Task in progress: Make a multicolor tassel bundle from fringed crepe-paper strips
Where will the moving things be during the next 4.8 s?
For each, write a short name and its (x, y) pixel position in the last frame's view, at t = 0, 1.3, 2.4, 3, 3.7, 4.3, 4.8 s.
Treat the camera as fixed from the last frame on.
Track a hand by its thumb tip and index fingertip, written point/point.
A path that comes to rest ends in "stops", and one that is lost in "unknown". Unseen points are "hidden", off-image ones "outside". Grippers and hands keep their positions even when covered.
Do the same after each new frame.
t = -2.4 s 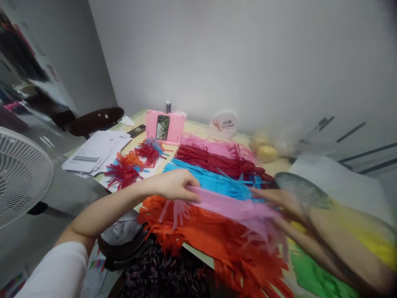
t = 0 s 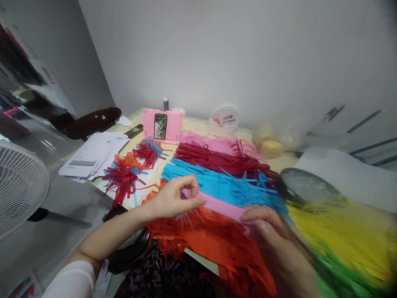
pink fringed crepe-paper strip: (222, 208) (218, 207) (217, 204) (214, 201) (221, 188) (199, 172) (201, 180)
left hand: (209, 201)/(196, 197) (208, 201)/(207, 200) (201, 201)/(203, 207) (208, 199)/(210, 205) (227, 172)/(232, 172) (217, 142)/(215, 148) (231, 164)/(226, 167)
right hand: (248, 216)/(244, 225) (239, 217)/(233, 221) (242, 214)/(231, 217) (222, 204)/(215, 203) (229, 174)/(223, 171) (288, 171)/(291, 172) (264, 167)/(262, 167)

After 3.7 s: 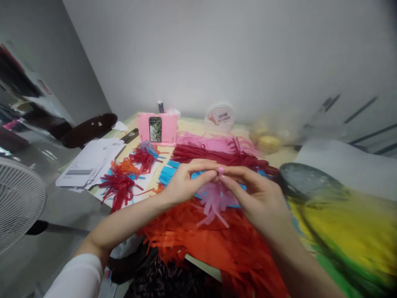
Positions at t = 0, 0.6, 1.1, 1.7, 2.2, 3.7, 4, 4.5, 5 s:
pink fringed crepe-paper strip: (215, 192) (199, 174) (198, 183) (178, 192) (167, 198) (107, 142) (138, 162) (136, 160) (136, 160)
pink fringed crepe-paper strip: hidden hidden hidden hidden hidden hidden hidden (209, 143) (219, 142)
left hand: (220, 175)/(225, 175) (209, 144)/(208, 150) (225, 166)/(221, 169) (196, 183)/(199, 183) (188, 188)/(191, 189) (121, 140)/(126, 140) (152, 160)/(154, 162) (179, 143)/(179, 146) (214, 148)/(215, 150)
right hand: (222, 178)/(217, 174) (288, 168)/(291, 168) (260, 167)/(258, 166) (203, 185)/(204, 185) (192, 188)/(194, 190) (181, 163)/(182, 161) (212, 162)/(213, 163) (223, 150)/(225, 148) (219, 152)/(220, 149)

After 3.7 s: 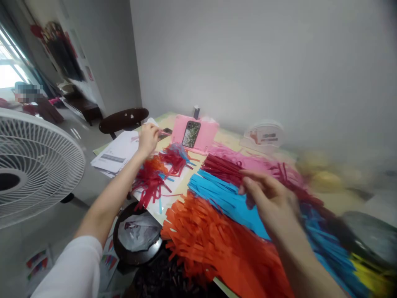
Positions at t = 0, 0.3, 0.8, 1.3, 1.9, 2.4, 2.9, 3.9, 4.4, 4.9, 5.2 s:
pink fringed crepe-paper strip: (149, 132) (170, 159) stops
pink fringed crepe-paper strip: hidden hidden (250, 158) (260, 159) (260, 160) (266, 156) (255, 125) (280, 228) (294, 237) (313, 254) (291, 254)
left hand: (162, 133)/(165, 134) (183, 161)/(185, 163) (220, 150)/(218, 153) (255, 164)/(253, 166) (257, 166)/(253, 164) (259, 152)/(257, 153) (249, 100)/(250, 102) (242, 207)/(259, 209) (259, 209)/(286, 216) (258, 217)/(277, 237) (252, 219)/(274, 247)
right hand: (244, 176)/(239, 173) (270, 183)/(265, 183) (268, 169)/(270, 168) (259, 171)/(259, 167) (259, 166)/(260, 163) (254, 164)/(256, 160) unknown

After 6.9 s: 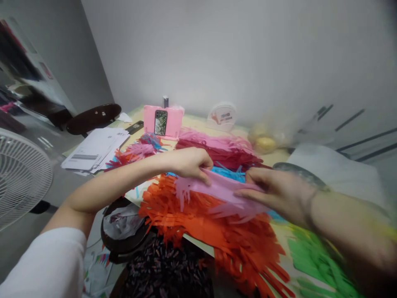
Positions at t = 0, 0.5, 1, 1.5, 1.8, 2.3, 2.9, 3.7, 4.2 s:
pink fringed crepe-paper strip: (221, 190) (218, 196) (219, 198) (218, 198) (219, 195) (221, 192) (225, 189) (220, 192) (222, 190)
left hand: (210, 186)/(198, 175) (212, 193)/(197, 183) (217, 189)/(205, 189) (213, 187)/(201, 190) (208, 183)/(197, 186) (213, 192)/(201, 186) (202, 185)/(206, 189) (210, 187)/(202, 187) (209, 184)/(210, 190)
right hand: (232, 189)/(260, 194) (223, 189)/(239, 199) (230, 194)/(241, 199) (226, 188)/(231, 196) (233, 191)/(241, 198) (231, 197)/(245, 206) (249, 198)/(247, 207) (235, 198)/(234, 194) (241, 198)/(239, 200)

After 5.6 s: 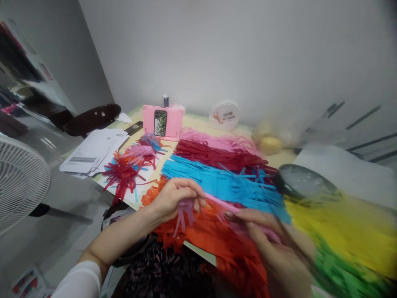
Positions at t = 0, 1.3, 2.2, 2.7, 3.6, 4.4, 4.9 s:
pink fringed crepe-paper strip: (220, 204) (225, 213) (223, 202) (220, 202) (217, 205) (226, 188) (204, 141)
left hand: (201, 194)/(202, 198) (218, 216)/(221, 216) (216, 195)/(222, 196) (211, 198)/(211, 201) (214, 205)/(212, 209) (222, 167)/(232, 165) (205, 121)/(209, 124)
right hand: (243, 217)/(234, 216) (249, 225)/(235, 224) (235, 206)/(230, 205) (233, 207)/(227, 206) (247, 226)/(228, 214) (227, 171)/(220, 170) (279, 151)/(276, 152)

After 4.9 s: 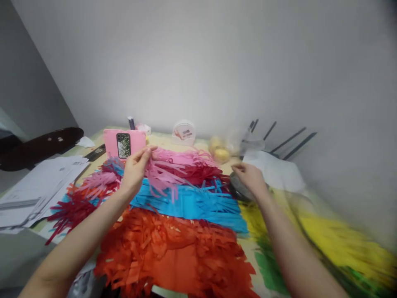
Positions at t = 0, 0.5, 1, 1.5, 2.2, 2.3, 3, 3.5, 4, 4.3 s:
pink fringed crepe-paper strip: (158, 169) (155, 193) (153, 195) (146, 243) (150, 251) (151, 252) (157, 255) stops
left hand: (155, 151)/(161, 152) (173, 173)/(171, 177) (166, 185)/(168, 185) (160, 233)/(163, 234) (160, 241)/(164, 243) (164, 244)/(166, 246) (170, 247)/(173, 245) (171, 248)/(177, 245) (174, 247)/(177, 251) (174, 248)/(172, 250)
right hand: (225, 166)/(224, 167) (231, 182)/(233, 179) (227, 170)/(226, 173) (170, 232)/(171, 230) (166, 241)/(169, 236) (169, 242)/(170, 238) (173, 243)/(173, 242) (176, 243)/(179, 241) (177, 247)/(178, 243) (176, 246)/(177, 244)

